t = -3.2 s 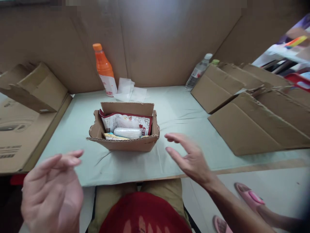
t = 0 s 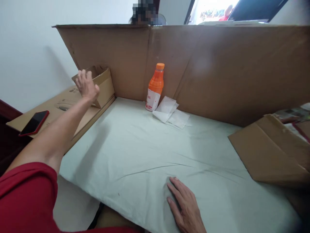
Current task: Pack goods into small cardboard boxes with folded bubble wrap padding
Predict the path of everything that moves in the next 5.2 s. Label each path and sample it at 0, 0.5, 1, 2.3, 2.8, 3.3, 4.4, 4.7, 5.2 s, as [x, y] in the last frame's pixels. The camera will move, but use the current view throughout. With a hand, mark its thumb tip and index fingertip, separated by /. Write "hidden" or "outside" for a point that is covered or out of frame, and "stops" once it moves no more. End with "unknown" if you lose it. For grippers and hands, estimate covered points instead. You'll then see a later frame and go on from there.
small cardboard box with red snack packets: [98, 87] [106, 106] [114, 143] [114, 143] [153, 159] [167, 147] [164, 151] stops
bubble wrap wad: [166, 108] [166, 108] [166, 108] [172, 106] [218, 168] [218, 168] [200, 212] [201, 206] [197, 218]
left hand: [100, 86]/[92, 78] [94, 107]/[94, 105] [89, 165]/[81, 137] unknown
right hand: [170, 197]/[166, 184] [170, 194]/[167, 185] [148, 172]/[152, 152] [177, 115]/[172, 112] [233, 203]/[222, 200] [184, 176]/[182, 155] outside/[203, 224] [193, 232]/[186, 216] outside/[191, 218]

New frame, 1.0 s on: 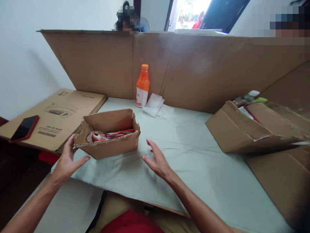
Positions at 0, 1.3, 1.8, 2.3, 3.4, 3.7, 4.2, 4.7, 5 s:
small cardboard box with red snack packets: [110, 136] [110, 136] [146, 145] [154, 130] [153, 133] stops
bubble wrap wad: [154, 104] [158, 100] [193, 142] [193, 142] [183, 176] [184, 172] [181, 181] [178, 195] [177, 193]
right hand: [143, 156]/[144, 140] [163, 108]/[159, 105] [206, 166]/[199, 166] [171, 154]/[168, 138] [190, 194]/[187, 185] [181, 194]/[175, 184] [180, 197]/[178, 184] [182, 197]/[179, 183] [179, 196]/[175, 186]

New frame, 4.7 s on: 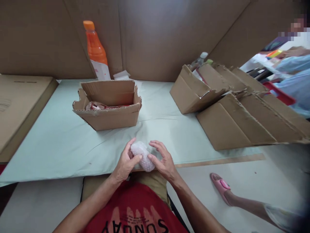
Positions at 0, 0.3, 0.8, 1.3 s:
small cardboard box with red snack packets: [109, 107] [109, 107] [111, 102] [109, 100]
bubble wrap wad: [142, 155] [141, 154] [125, 81] [110, 102]
left hand: [142, 154]/[136, 139] [139, 155]/[136, 137] [95, 114]/[100, 104] [96, 118]/[99, 107]
right hand: [148, 156]/[147, 146] [146, 155]/[143, 149] [131, 88]/[130, 83] [116, 102]/[116, 104]

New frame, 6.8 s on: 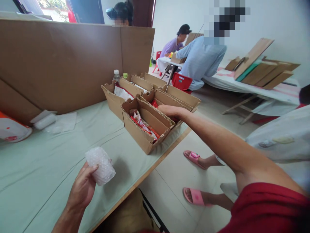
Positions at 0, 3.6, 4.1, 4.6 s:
bubble wrap wad: [100, 165] [95, 153] [95, 153] [91, 156]
curled bubble wrap piece: hidden hidden [145, 64] [106, 154]
left hand: [99, 163]/[101, 154] [94, 151]/[95, 147] [93, 152]/[94, 145] [87, 154]/[89, 147]

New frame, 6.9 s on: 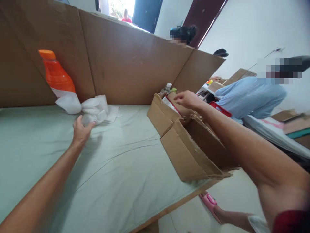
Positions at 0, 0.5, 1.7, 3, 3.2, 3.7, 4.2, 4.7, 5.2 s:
small cardboard box with red snack packets: [189, 152] [189, 152] [189, 152] [132, 162] [110, 167] [110, 155] [109, 134] [113, 132] [110, 131]
bubble wrap wad: [93, 115] [92, 119] [94, 117] [87, 121] [87, 121] [87, 121] hidden hidden hidden
bubble wrap sheet: [69, 104] [69, 104] [73, 118] [69, 120] [69, 120] [69, 120] [69, 120] [69, 120] [40, 116]
left hand: [96, 120]/[85, 114] [89, 137]/[82, 125] [80, 130]/[78, 122] [69, 213]/[59, 187] [70, 216]/[57, 192] [79, 186]/[73, 170] [76, 168]/[73, 150] [65, 141]/[68, 128] [38, 116]/[37, 110]
right hand: [175, 102]/[172, 101] [179, 106]/[179, 107] [100, 125]/[99, 115] [146, 199]/[140, 197] [161, 195]/[157, 182] [125, 177]/[128, 171] [120, 152]/[123, 148] [120, 151]/[124, 147] [120, 151]/[123, 144]

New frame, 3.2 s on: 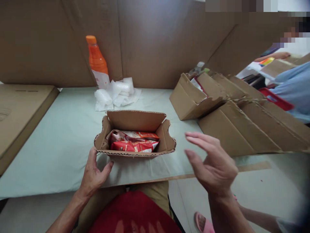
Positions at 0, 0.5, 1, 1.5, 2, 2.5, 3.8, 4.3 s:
small cardboard box with red snack packets: [135, 137] [134, 128] [133, 112] [136, 111] [134, 110] [131, 109] [129, 105] [129, 105]
bubble wrap sheet: [103, 100] [103, 100] [103, 100] [103, 100] [85, 95] hidden hidden [110, 152]
left hand: [110, 159]/[102, 143] [115, 144]/[109, 134] [111, 133]/[108, 121] [103, 114]/[104, 105] [85, 93]/[84, 89] unknown
right hand: [181, 150]/[178, 140] [147, 145]/[149, 142] [143, 127]/[145, 125] [143, 127]/[146, 125] [143, 127]/[145, 123] [140, 126]/[143, 120] [135, 136]/[134, 137] [142, 118]/[147, 107]

